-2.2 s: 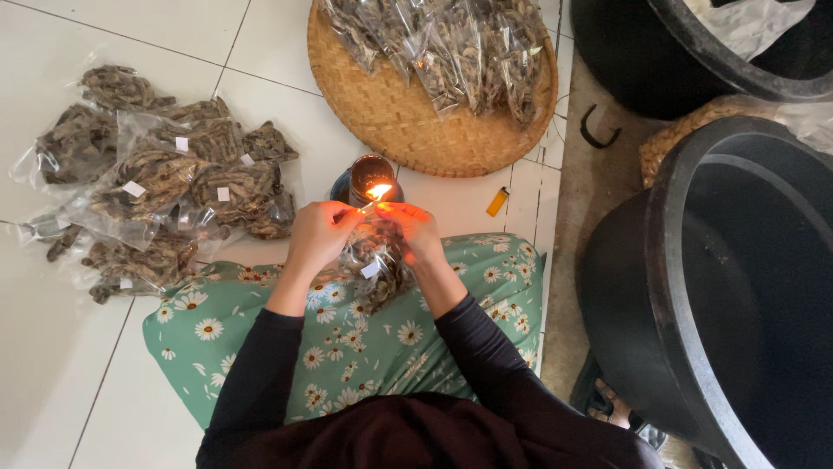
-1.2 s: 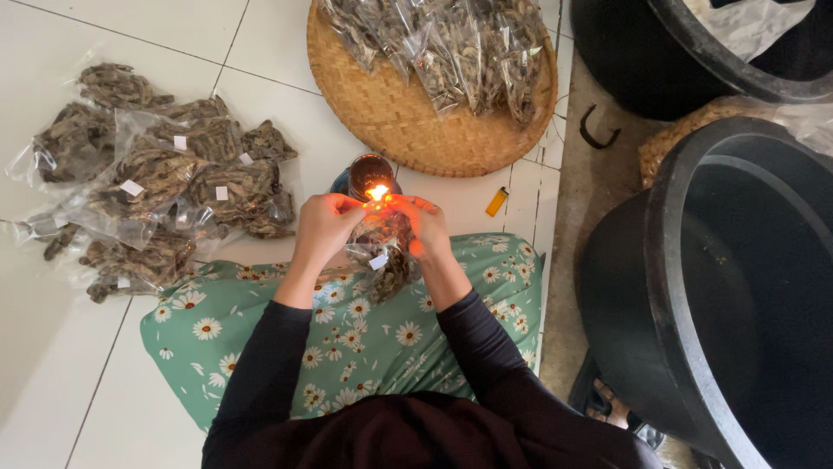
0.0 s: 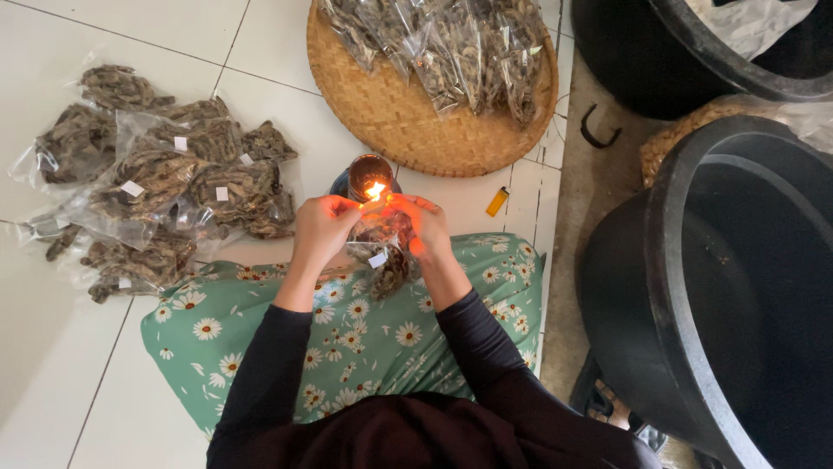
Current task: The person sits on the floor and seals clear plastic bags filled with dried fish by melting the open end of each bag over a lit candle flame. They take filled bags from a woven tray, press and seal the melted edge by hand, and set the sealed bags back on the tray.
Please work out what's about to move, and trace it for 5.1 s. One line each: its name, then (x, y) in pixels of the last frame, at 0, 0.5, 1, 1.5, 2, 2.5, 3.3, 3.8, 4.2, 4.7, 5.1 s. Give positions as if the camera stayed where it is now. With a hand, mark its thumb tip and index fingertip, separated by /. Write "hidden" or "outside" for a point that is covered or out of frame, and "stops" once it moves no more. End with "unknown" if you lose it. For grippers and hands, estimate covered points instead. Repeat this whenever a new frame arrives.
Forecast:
clear plastic bag of dried fish: (383, 251) (384, 249) (387, 247) (390, 246) (383, 251) (382, 249) (391, 244) (394, 241) (396, 241) stops
right hand: (398, 198)/(394, 199) (404, 196)/(401, 197) (406, 193)/(401, 193) (410, 191)/(406, 193) (398, 195)/(395, 197) (399, 197)/(393, 197) (413, 189)/(409, 190) (416, 189)/(413, 189) (419, 188)/(417, 188) stops

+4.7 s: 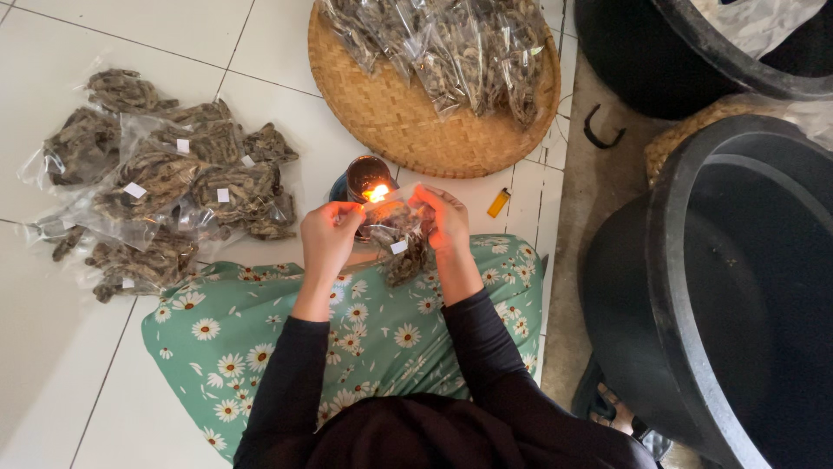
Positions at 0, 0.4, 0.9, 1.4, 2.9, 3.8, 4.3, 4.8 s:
clear plastic bag of dried fish: (400, 241) (403, 240) (405, 238) (408, 237) (415, 232) (404, 234) (398, 235) (388, 241)
left hand: (359, 211)/(354, 209) (359, 213)/(355, 210) (360, 212)/(357, 211) (361, 213)/(360, 211) (374, 209)/(375, 207) (354, 219)/(358, 219) (345, 227)/(350, 227) (332, 235)/(337, 235)
right hand: (423, 188)/(421, 188) (424, 188)/(422, 187) (428, 189)/(428, 187) (431, 189)/(431, 186) (442, 187)/(442, 183) (422, 183)/(423, 183) (414, 184)/(413, 186) (401, 189)/(398, 189)

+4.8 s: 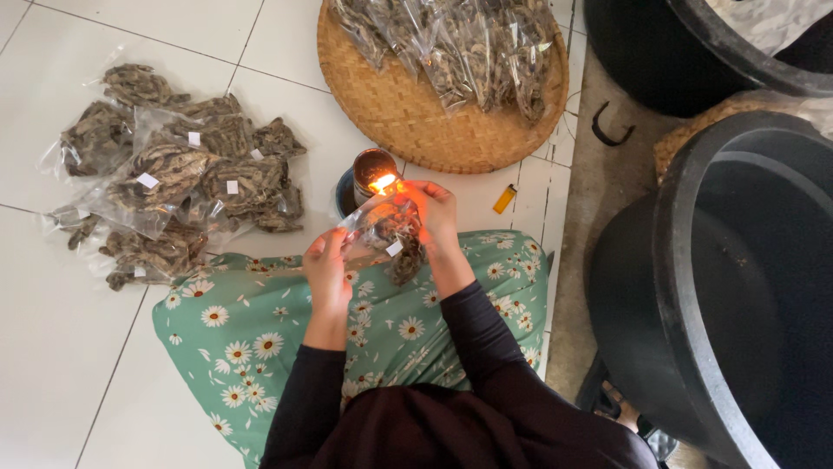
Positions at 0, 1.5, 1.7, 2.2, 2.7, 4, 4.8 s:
clear plastic bag of dried fish: (394, 236) (411, 228) (424, 224) (495, 254) (519, 303) (450, 357) (410, 350)
left hand: (339, 229)/(344, 230) (361, 207)/(365, 207) (380, 208)/(384, 204) (453, 262)/(431, 228) (493, 290)/(466, 249) (371, 374)/(330, 330) (370, 303)/(354, 277)
right hand: (408, 185)/(404, 185) (431, 176)/(430, 175) (448, 175)/(448, 174) (532, 218)/(536, 217) (528, 265)/(536, 261) (442, 302)/(446, 299) (458, 260)/(455, 256)

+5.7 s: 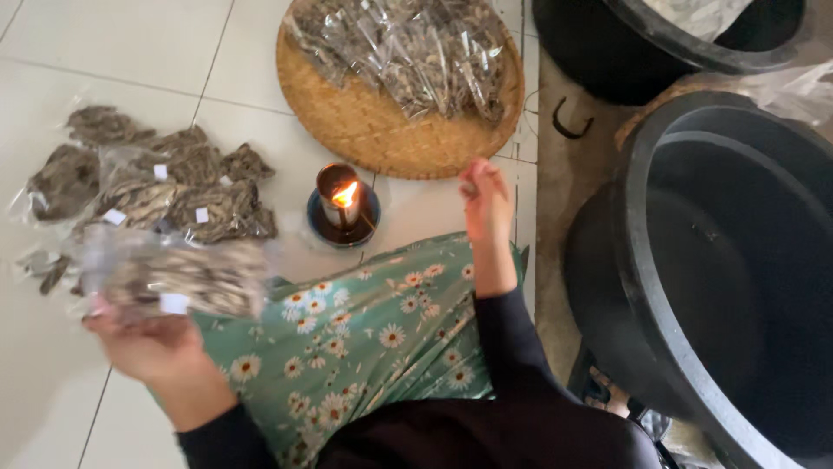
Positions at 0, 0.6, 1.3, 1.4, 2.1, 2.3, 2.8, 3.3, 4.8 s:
clear plastic bag of dried fish: (180, 278) (156, 214) (134, 205) stops
clear plastic bag of dried fish: (487, 83) (482, 74) (516, 155) (538, 201) (479, 392) (490, 379) (521, 381) (540, 404) (328, 347)
left hand: (82, 321)/(103, 275) (73, 265)/(39, 273) (269, 249)/(242, 246) (295, 255)/(264, 246) (467, 405)/(500, 373) (474, 392)/(495, 360) (502, 392)/(520, 344) (520, 415)/(538, 370) (341, 374)/(336, 335)
right hand: (482, 168)/(481, 166) (464, 94)/(478, 52) (558, 153)/(559, 155) (590, 199)/(589, 201) (519, 417)/(545, 412) outside outside outside (403, 210)/(398, 212)

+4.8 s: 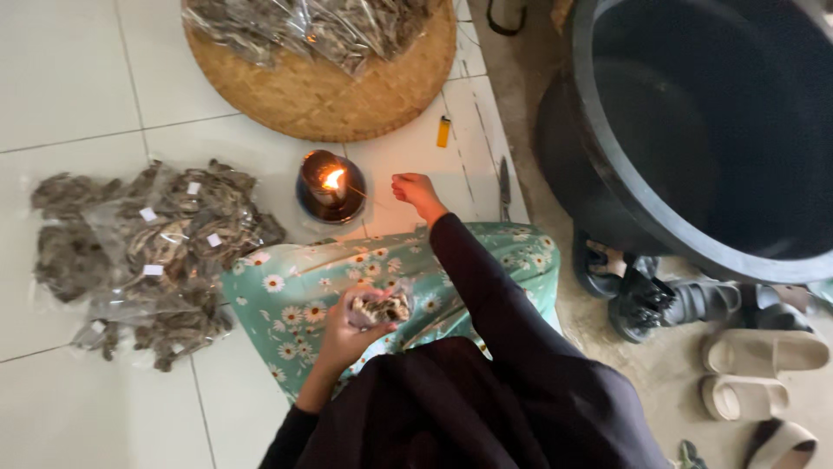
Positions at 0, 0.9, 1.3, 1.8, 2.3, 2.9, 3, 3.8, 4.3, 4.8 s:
clear plastic bag of dried fish: (377, 309) (368, 299) (388, 284) (407, 277) (405, 258) (452, 255) (450, 252) (421, 273) (413, 279) (410, 279)
lit candle lamp on a dark dish: (329, 186) (353, 177) (400, 170) (439, 163) stops
left hand: (392, 326)/(375, 298) (389, 315)/(369, 287) (405, 305)/(389, 276) (421, 298)/(408, 269) (417, 277)/(407, 250) (446, 258)/(443, 230) (446, 254)/(442, 229) (431, 275)/(417, 254) (400, 263)/(401, 258) (396, 267)/(396, 259)
right hand: (385, 166)/(380, 170) (377, 171)/(378, 171) (421, 173)/(423, 172) (451, 170)/(452, 169) (521, 209)/(523, 204) (503, 273)/(499, 241) (467, 256)/(469, 224) (436, 269)/(443, 265) (428, 270)/(431, 265) (435, 274)/(435, 262)

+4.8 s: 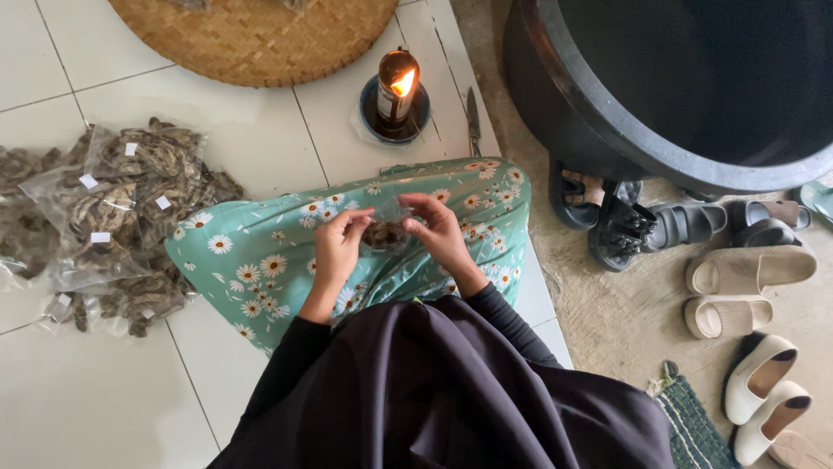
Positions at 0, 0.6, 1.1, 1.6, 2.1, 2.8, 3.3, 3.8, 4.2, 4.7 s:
clear plastic bag of dried fish: (384, 228) (381, 229) (382, 223) (398, 219) (405, 224) (410, 228) (407, 229) (401, 225) (406, 213) (404, 206)
left hand: (368, 217)/(369, 209) (356, 208)/(364, 207) (348, 209)/(355, 204) (372, 219)/(374, 206) (377, 221)/(385, 202) (400, 224)/(409, 212) (398, 223)/(398, 220) (374, 225)/(379, 220) (397, 209)/(394, 195) (382, 192)/(385, 193)
right hand: (408, 220)/(407, 208) (404, 220)/(399, 194) (411, 200)/(403, 200) (430, 204)/(423, 196) (429, 221)/(428, 205) (420, 224)/(422, 217) (424, 222)/(411, 215) (430, 213)/(419, 211) (423, 198)/(421, 199) (423, 187)/(418, 189)

